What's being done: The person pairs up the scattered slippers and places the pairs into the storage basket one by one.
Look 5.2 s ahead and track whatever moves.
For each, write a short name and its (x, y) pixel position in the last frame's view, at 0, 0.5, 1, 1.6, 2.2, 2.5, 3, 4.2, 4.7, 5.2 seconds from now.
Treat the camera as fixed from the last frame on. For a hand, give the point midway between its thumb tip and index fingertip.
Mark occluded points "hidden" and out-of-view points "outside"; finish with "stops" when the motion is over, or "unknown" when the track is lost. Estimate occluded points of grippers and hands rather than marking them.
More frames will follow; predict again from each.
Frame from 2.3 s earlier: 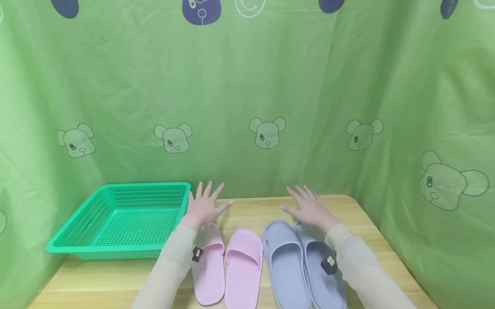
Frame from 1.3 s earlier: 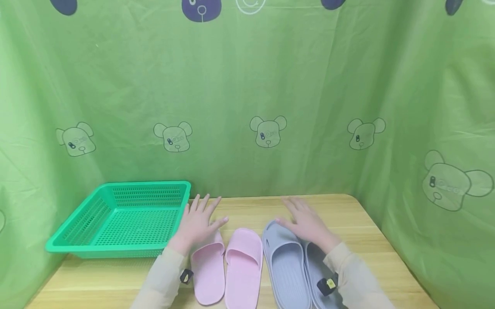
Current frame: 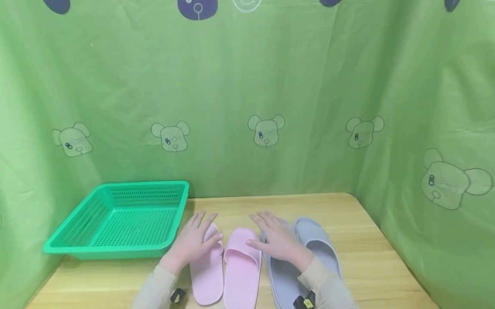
pink slipper: (207, 262) (207, 262) (207, 262) (206, 264) (207, 264) (207, 262) (208, 252) (208, 230) (207, 223) (210, 221)
pink slipper: (241, 268) (241, 268) (241, 268) (242, 270) (242, 269) (243, 266) (247, 255) (260, 230) (263, 224) (263, 222)
left hand: (231, 221) (230, 226) (231, 231) (230, 233) (230, 235) (230, 235) (227, 226) (218, 203) (212, 197) (212, 194)
right hand: (261, 226) (251, 233) (248, 238) (246, 239) (248, 238) (249, 235) (257, 223) (280, 203) (283, 201) (286, 199)

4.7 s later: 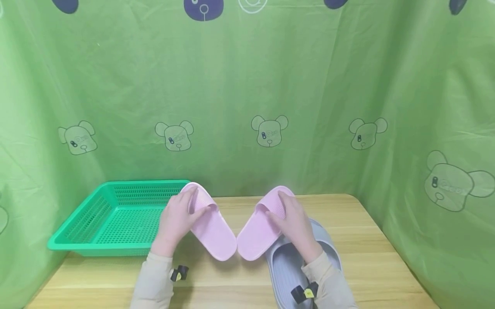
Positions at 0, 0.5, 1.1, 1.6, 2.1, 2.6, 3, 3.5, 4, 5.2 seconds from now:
pink slipper: (210, 222) (213, 219) (216, 214) (218, 213) (221, 212) (224, 212) (227, 213) (232, 215) (235, 215) (246, 210)
pink slipper: (265, 224) (266, 221) (266, 219) (265, 217) (264, 216) (264, 214) (264, 214) (264, 216) (264, 215) (276, 211)
left hand: (215, 196) (215, 193) (213, 190) (214, 192) (218, 191) (220, 192) (223, 193) (229, 196) (234, 200) (241, 208)
right hand: (286, 201) (288, 200) (290, 199) (290, 199) (288, 198) (287, 199) (286, 200) (284, 201) (284, 201) (297, 196)

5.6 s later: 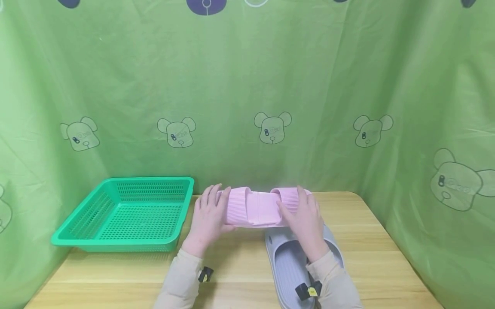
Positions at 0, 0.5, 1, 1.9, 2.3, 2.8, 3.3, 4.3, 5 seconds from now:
pink slipper: (279, 209) (277, 208) (275, 209) (268, 205) (266, 203) (267, 206) stops
right hand: (300, 194) (298, 195) (294, 197) (289, 196) (289, 200) (291, 207) stops

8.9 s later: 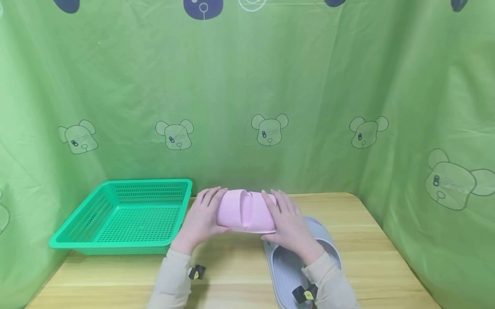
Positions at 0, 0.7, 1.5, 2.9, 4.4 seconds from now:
pink slipper: (242, 209) (225, 200) (205, 192) (178, 184) (155, 183)
pink slipper: (254, 212) (236, 203) (217, 194) (190, 185) (167, 184)
left hand: (241, 208) (223, 202) (204, 197) (178, 189) (156, 189)
right hand: (274, 214) (268, 213) (255, 221) (227, 244) unknown

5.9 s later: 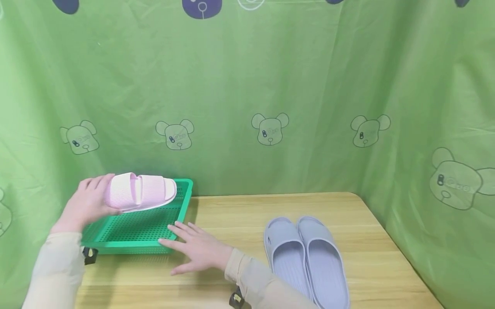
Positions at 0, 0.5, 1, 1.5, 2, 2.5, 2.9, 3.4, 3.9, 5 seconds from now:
pink slipper: (134, 191) (138, 193) (145, 195) (149, 198) stops
pink slipper: (144, 192) (147, 196) (153, 199) (158, 203) stops
left hand: (133, 194) (137, 195) (145, 196) (150, 197) (152, 199) (152, 200) (157, 199) (162, 182) (158, 172) (144, 167)

